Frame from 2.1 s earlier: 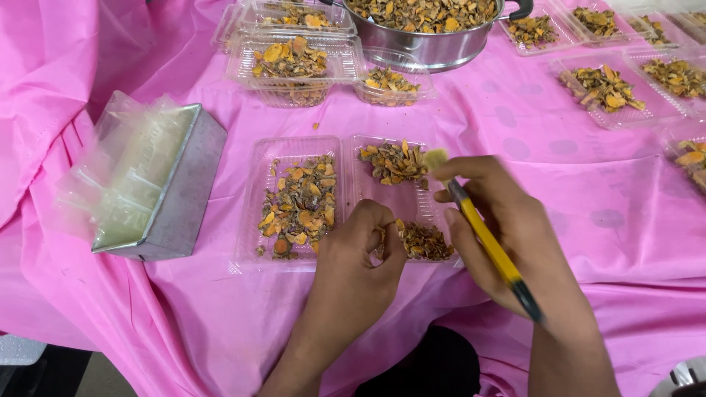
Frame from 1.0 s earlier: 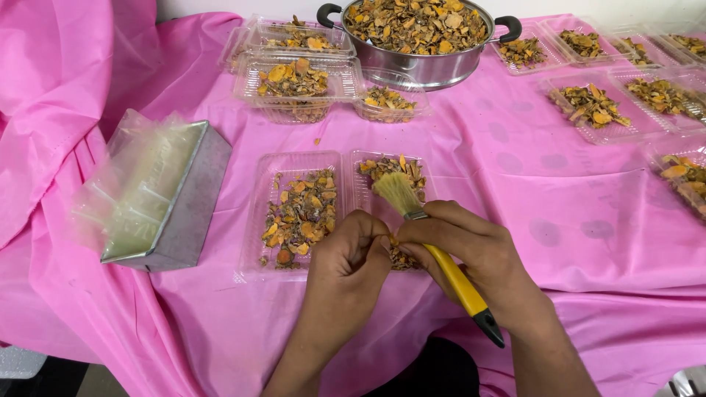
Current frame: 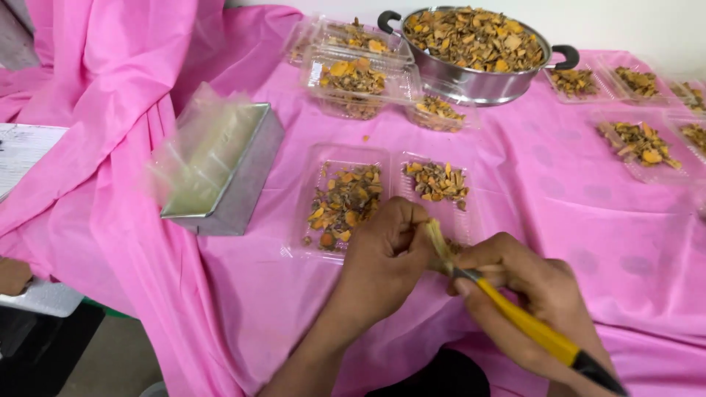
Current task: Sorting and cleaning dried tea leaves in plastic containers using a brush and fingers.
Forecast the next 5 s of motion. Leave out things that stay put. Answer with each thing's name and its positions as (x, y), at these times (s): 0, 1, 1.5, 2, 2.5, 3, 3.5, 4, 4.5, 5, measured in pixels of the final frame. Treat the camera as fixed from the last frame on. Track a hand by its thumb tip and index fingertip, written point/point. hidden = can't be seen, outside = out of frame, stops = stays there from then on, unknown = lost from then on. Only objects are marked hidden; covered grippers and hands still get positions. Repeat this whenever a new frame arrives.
yellow-handled brush: (510, 311) (499, 195) (494, 240) (461, 228) (463, 225) (475, 226) (450, 223) (507, 233) (505, 253) (558, 300)
small brown dried piece: hidden hidden hidden hidden hidden hidden hidden (451, 240) (448, 238) (432, 232)
left hand: (426, 234)/(428, 237) (417, 245)/(419, 253) (396, 255)/(412, 264) (398, 252)/(414, 249) (395, 254)/(410, 258) (391, 257)/(410, 256) (396, 253)/(416, 245) (449, 251)/(448, 253) (439, 243)/(441, 259) (435, 235)/(438, 249)
right hand: (464, 287)/(458, 271) (467, 190)/(447, 187) (508, 269)/(463, 256) (496, 259)/(433, 244) (499, 254)/(441, 245) (485, 257)/(451, 248) (479, 250)/(426, 236) (474, 244)/(466, 232) (471, 250)/(467, 234) (523, 287)/(504, 259)

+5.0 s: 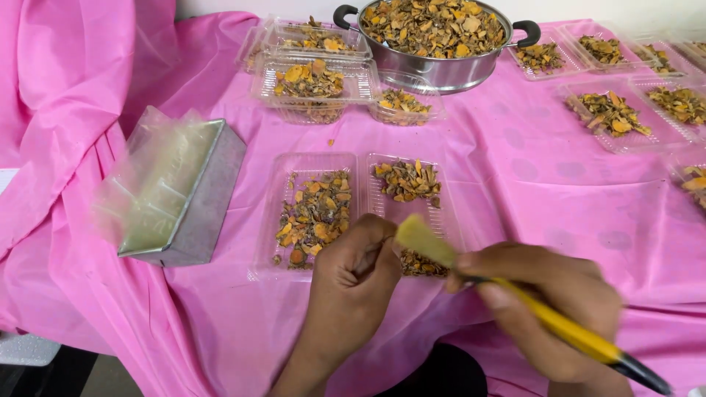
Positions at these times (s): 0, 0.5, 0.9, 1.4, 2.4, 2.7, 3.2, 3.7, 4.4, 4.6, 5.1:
yellow-handled brush: (523, 301) (454, 265) (476, 267) (517, 305) (437, 180) (469, 232) (421, 233) (417, 226) (436, 223) (463, 224) (465, 230)
small brown dried piece: (396, 239) (407, 245) (418, 249) (400, 235) hidden hidden hidden hidden hidden hidden hidden
left hand: (400, 242)/(403, 256) (403, 250)/(403, 270) (417, 257)/(422, 260) (395, 240)/(396, 256) (391, 272)/(395, 265) (396, 282)/(393, 278) (390, 284)/(391, 270) (390, 285)/(389, 269) (401, 276)/(394, 265) (413, 255)/(410, 245) (415, 243)/(418, 239)
right hand: (487, 291)/(468, 262) (413, 255)/(417, 239) (426, 260)/(425, 263) (470, 286)/(458, 267) (408, 182)/(416, 194) (442, 251)/(425, 253) (410, 254)/(393, 259) (433, 245)/(390, 248) (414, 244)/(404, 248) (424, 242)/(420, 229) (431, 236)/(419, 230)

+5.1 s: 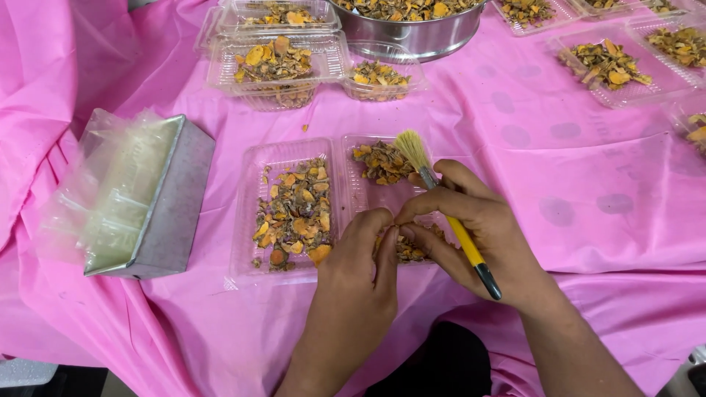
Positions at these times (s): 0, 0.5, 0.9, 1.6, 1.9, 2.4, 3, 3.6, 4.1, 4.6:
yellow-handled brush: (448, 215) (475, 255) (485, 302) (437, 256) (428, 154) (428, 227) (447, 174) (426, 218) stops
small brown dried piece: (396, 226) (389, 234) (378, 230) (382, 236) hidden hidden hidden hidden hidden hidden
left hand: (394, 235)/(398, 229) (388, 246)/(384, 259) (383, 242)/(378, 255) (379, 239)/(373, 262) (355, 230)/(359, 242) (389, 278)/(379, 247) (379, 278)/(379, 253) (383, 275)/(379, 260) (391, 284)/(383, 256) (389, 272)/(379, 259)
right hand: (411, 225)/(398, 220) (444, 237)/(436, 204) (453, 297)/(439, 259) (388, 252)/(383, 231) (398, 160)/(386, 145) (398, 223)/(382, 216) (407, 182)/(389, 169) (401, 233)/(379, 239) (382, 236)/(380, 242) (384, 229)/(382, 240)

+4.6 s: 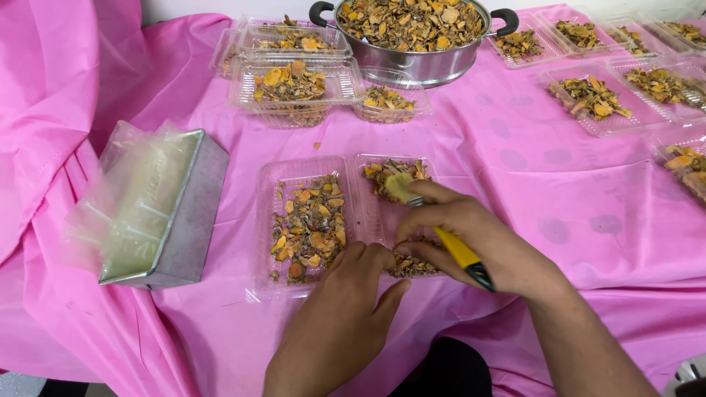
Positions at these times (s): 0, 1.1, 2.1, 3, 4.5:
yellow-handled brush: (440, 230) (487, 317) (479, 292) (479, 162) (505, 259)
small brown dried piece: hidden (385, 251) (415, 269) hidden hidden
left hand: (406, 285)/(395, 272) (397, 254)/(398, 267) (411, 280)/(417, 278) (385, 248)/(380, 256) (421, 272)/(423, 269)
right hand: (403, 244)/(401, 254) (446, 299)/(435, 273) (423, 276)/(419, 260) (438, 126)/(439, 134) (454, 250)/(446, 238)

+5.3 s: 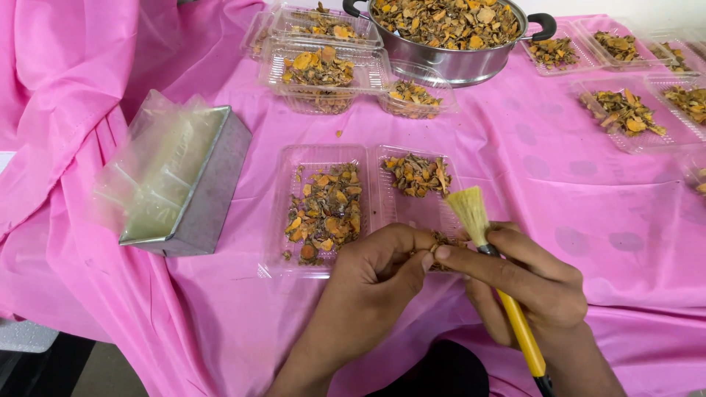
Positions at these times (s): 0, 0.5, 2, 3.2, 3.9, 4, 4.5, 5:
yellow-handled brush: (502, 289) (513, 321) (536, 306) hidden hidden (668, 351) (467, 246) (508, 234)
small brown dried piece: (434, 250) (422, 239) (418, 238) hidden hidden hidden hidden hidden
left hand: (437, 257)/(449, 253) (420, 244)/(423, 254) (419, 248)/(414, 258) (421, 268)/(408, 262) (423, 273)/(407, 268) (423, 272)/(407, 266) (423, 274)/(411, 257) (435, 272)/(426, 262)
right hand: (458, 258)/(452, 251) (471, 300)/(471, 283) (473, 272)/(467, 271) unknown

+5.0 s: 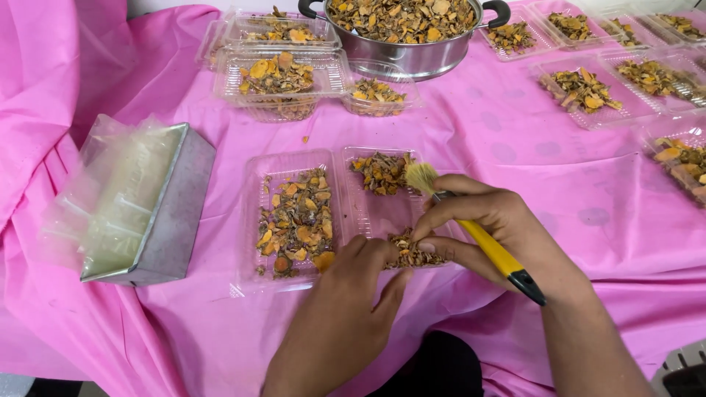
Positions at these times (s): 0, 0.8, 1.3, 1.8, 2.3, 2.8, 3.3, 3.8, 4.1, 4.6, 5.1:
yellow-handled brush: (472, 229) (501, 272) (484, 313) (455, 257) (467, 256) (451, 269) (514, 296) (416, 240) (412, 196) (469, 194) (471, 231)
thin curled dried piece: hidden (397, 248) (385, 244) (397, 247) (414, 262) (404, 255) (389, 246) (373, 239) hidden hidden hidden
left hand: (407, 275)/(398, 265) (393, 264)/(391, 271) (389, 256)/(388, 268) (397, 262)/(395, 274) (406, 267)/(413, 266) (403, 272)/(395, 278) (387, 264)/(388, 261) (379, 255)/(372, 253) (373, 244)/(373, 240) (386, 291)/(391, 289) (385, 282)/(389, 286)
right hand: (419, 245)/(414, 239) (456, 245)/(446, 212) (434, 283)/(433, 271) (412, 259)/(409, 239) (432, 260)/(422, 256) (424, 260)/(423, 246) (504, 291)/(473, 259) (378, 243)/(380, 248) (373, 201)/(374, 214) (455, 213)/(427, 214) (451, 254)/(455, 264)

